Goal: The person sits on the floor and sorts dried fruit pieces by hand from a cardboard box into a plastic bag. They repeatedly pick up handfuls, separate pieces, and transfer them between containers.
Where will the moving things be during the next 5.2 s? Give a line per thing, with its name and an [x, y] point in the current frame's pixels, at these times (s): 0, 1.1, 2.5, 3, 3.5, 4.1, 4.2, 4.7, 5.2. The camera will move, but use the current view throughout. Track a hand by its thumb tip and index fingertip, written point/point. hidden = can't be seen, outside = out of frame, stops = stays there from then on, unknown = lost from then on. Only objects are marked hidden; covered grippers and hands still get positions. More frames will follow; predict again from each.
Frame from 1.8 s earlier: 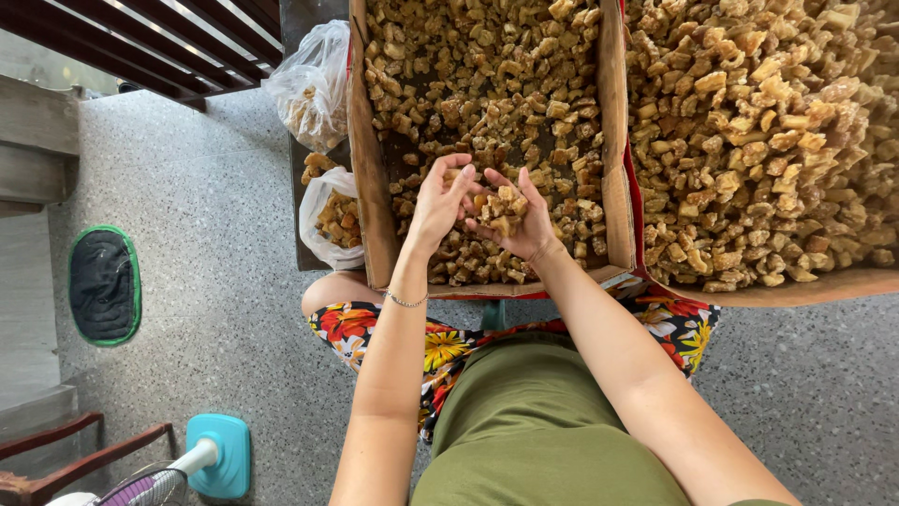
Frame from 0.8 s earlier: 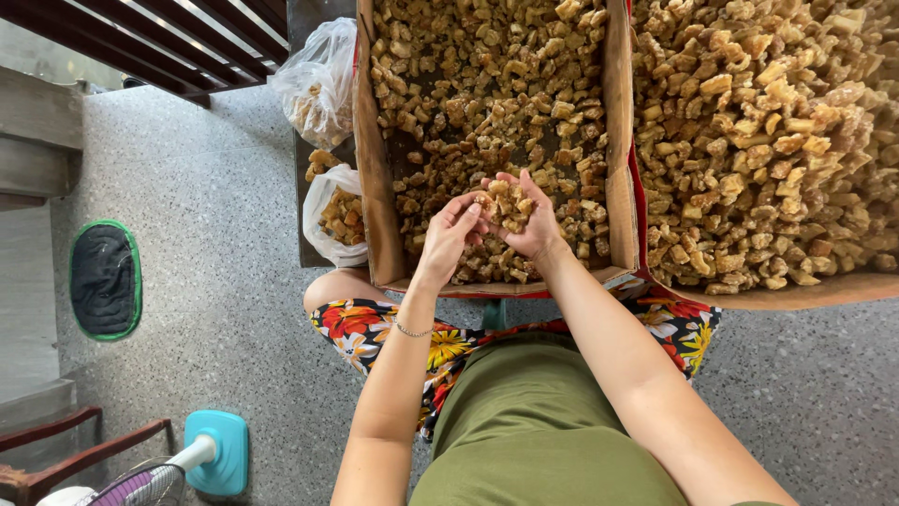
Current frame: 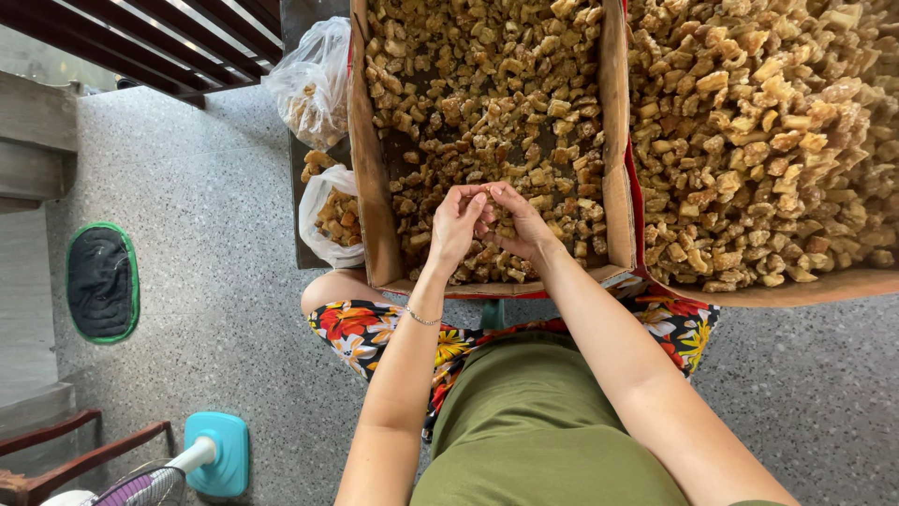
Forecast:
handful of dried fruit pieces: [499, 221] [531, 178] hidden hidden hidden hidden hidden hidden hidden
handful of dried fruit pieces: hidden hidden hidden [484, 208] [500, 200] [495, 206] [494, 207] [483, 219] [525, 194]
left hand: [479, 195]/[484, 192] [424, 213]/[414, 195] [430, 199]/[422, 188] [485, 221]/[479, 190] [496, 213]/[498, 184] [459, 204]/[454, 187] [471, 214]/[463, 196] [461, 202]/[465, 203] [466, 182]/[462, 157]
right hand: [496, 189]/[487, 192] [549, 145]/[539, 147] [585, 230]/[559, 180] [490, 205]/[484, 196] [519, 177]/[488, 174] [515, 176]/[479, 169] [512, 175]/[474, 171] [481, 196]/[468, 194] [548, 167]/[524, 167]

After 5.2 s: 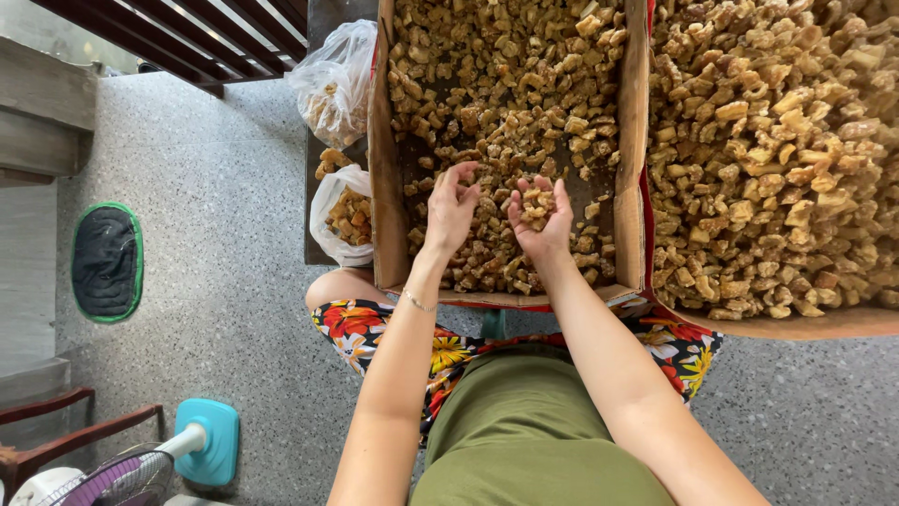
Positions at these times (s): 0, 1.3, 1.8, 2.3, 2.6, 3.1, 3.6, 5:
handful of dried fruit pieces: [537, 207] [506, 218] [508, 214] [527, 214] [526, 213] [508, 216] [506, 217] hidden
left hand: [480, 190]/[478, 165] [488, 216]/[491, 194] [493, 221]/[493, 204] [461, 241]/[445, 198] [455, 242]/[447, 219] [466, 210]/[473, 194] [464, 203]/[475, 180] [474, 229]/[477, 206]
right hand: [562, 181]/[538, 180] [538, 182]/[497, 184] [536, 184]/[502, 181] [546, 184]/[528, 185] [545, 181]/[522, 183] [533, 182]/[500, 184] [535, 182]/[499, 185] [569, 152]/[568, 146]

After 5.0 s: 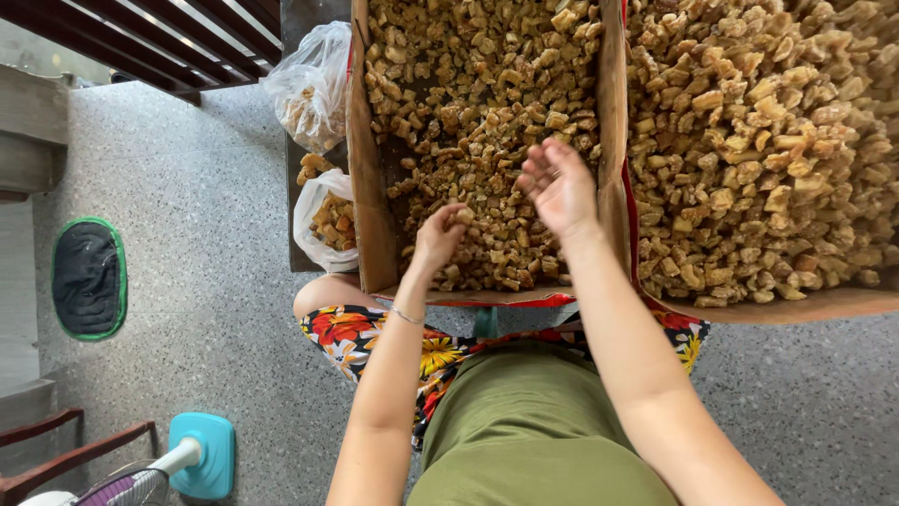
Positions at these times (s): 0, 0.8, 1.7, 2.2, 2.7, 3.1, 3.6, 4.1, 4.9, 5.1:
handful of dried fruit pieces: hidden [506, 206] [501, 209] [517, 204] [504, 207] [499, 210] [505, 208] [507, 209] [482, 251] [477, 248]
left hand: [459, 228]/[462, 205] [489, 247]/[476, 218] [465, 209]/[464, 173] [438, 202]/[432, 190] [446, 213]/[439, 198] [467, 192]/[462, 170] [485, 206]/[500, 178] [438, 249]/[434, 234] [447, 248]/[444, 235] [430, 240]/[433, 231]
right hand: [549, 148]/[547, 142] [531, 177]/[499, 168] [528, 178]/[494, 174] [541, 175]/[514, 177] [530, 174]/[499, 173] [527, 175]/[491, 171] [524, 178]/[490, 173] [521, 182]/[500, 186] [475, 220]/[454, 238] [473, 217]/[445, 233]

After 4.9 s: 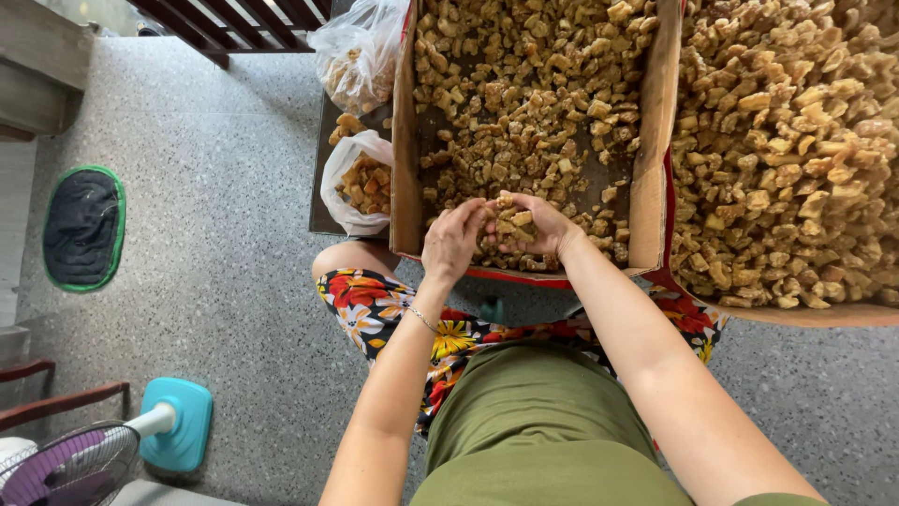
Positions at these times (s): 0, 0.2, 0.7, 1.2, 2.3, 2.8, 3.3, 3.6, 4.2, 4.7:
handful of dried fruit pieces: [511, 222] [507, 219] [502, 221] [525, 184] hidden hidden hidden hidden hidden hidden
handful of dried fruit pieces: hidden hidden hidden hidden hidden hidden hidden hidden [584, 150] [546, 178]
left hand: [481, 212]/[478, 200] [465, 202]/[467, 195] [461, 200]/[462, 192] [464, 208]/[457, 192] [618, 240]/[625, 192] [567, 254]/[588, 250] [434, 215]/[432, 166] [464, 262]/[442, 197] [483, 160]/[485, 152] [530, 166]/[527, 137]
right hand: [508, 191]/[485, 207] [507, 186]/[476, 201] [502, 186]/[472, 209] [529, 162]/[514, 155] [639, 145]/[660, 113] [642, 150]/[662, 121] [630, 153]/[632, 129] [534, 261]/[533, 189] [588, 154]/[582, 133] [561, 164]/[550, 155]

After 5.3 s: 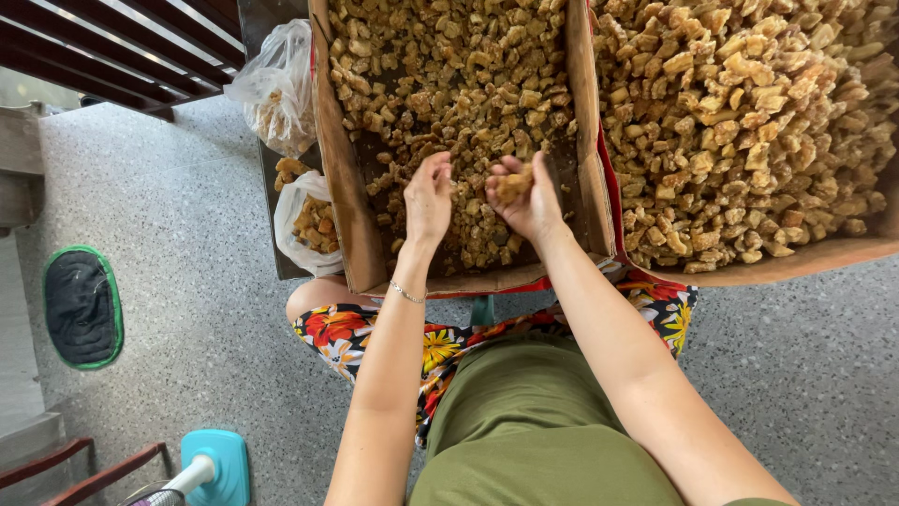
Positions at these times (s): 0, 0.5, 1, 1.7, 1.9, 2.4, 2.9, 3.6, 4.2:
handful of dried fruit pieces: [514, 186] [514, 190] [487, 215] [483, 212] [491, 206] [495, 195] [616, 135] hidden hidden
left hand: [448, 169]/[448, 149] [443, 188]/[448, 179] [455, 206]/[453, 177] [458, 197]/[452, 188] [450, 190]/[447, 183] [456, 186]/[449, 169] [456, 204]/[446, 188] [466, 215]/[461, 189] [466, 191]/[469, 172]
right hand: [542, 155]/[507, 164] [515, 160]/[503, 158] [474, 186]/[465, 191] [468, 198]/[469, 191] [485, 180]/[482, 176] [515, 153]/[484, 164] [641, 103]/[627, 106] [527, 144]/[518, 143] [509, 157]/[488, 175]

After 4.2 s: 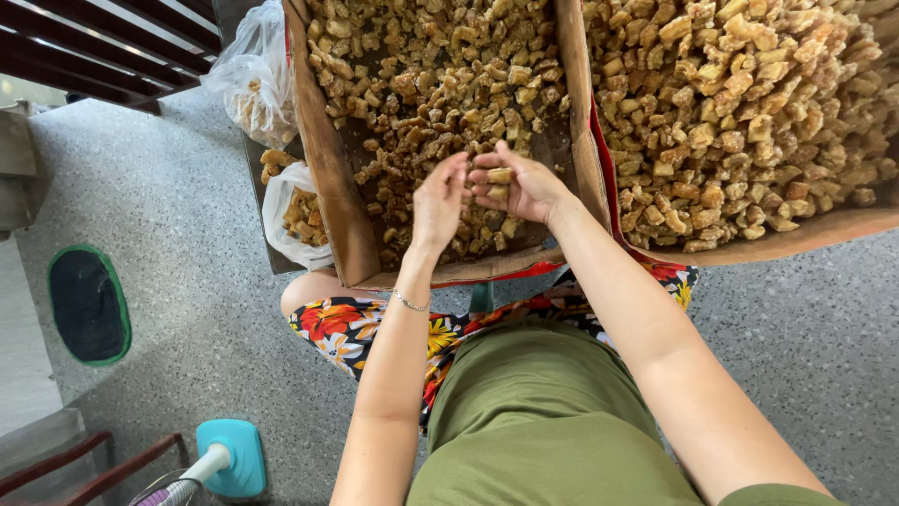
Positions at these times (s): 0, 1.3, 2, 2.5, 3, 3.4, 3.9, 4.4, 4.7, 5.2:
handful of dried fruit pieces: [499, 181] [514, 154] [523, 147] [535, 141] [533, 140] [539, 145] stops
single dried fruit piece: hidden hidden hidden hidden hidden hidden [473, 180] [318, 198] [284, 222] hidden
left hand: [460, 179]/[463, 159] [461, 151]/[453, 127] [443, 181]/[447, 164] [466, 157]/[469, 144] [475, 197]/[476, 182] [474, 196]/[481, 180] [477, 191]/[466, 175] [329, 205]/[311, 196] [289, 228]/[273, 226] [380, 187]/[379, 177]
right hand: [504, 141]/[482, 161] [528, 115]/[504, 132] [547, 109]/[511, 116] [557, 108]/[535, 113] [568, 107]/[535, 111] [570, 111]/[542, 119] [572, 110]/[546, 118] [570, 113]/[546, 123] [569, 119]/[547, 128] [575, 118]/[542, 117]

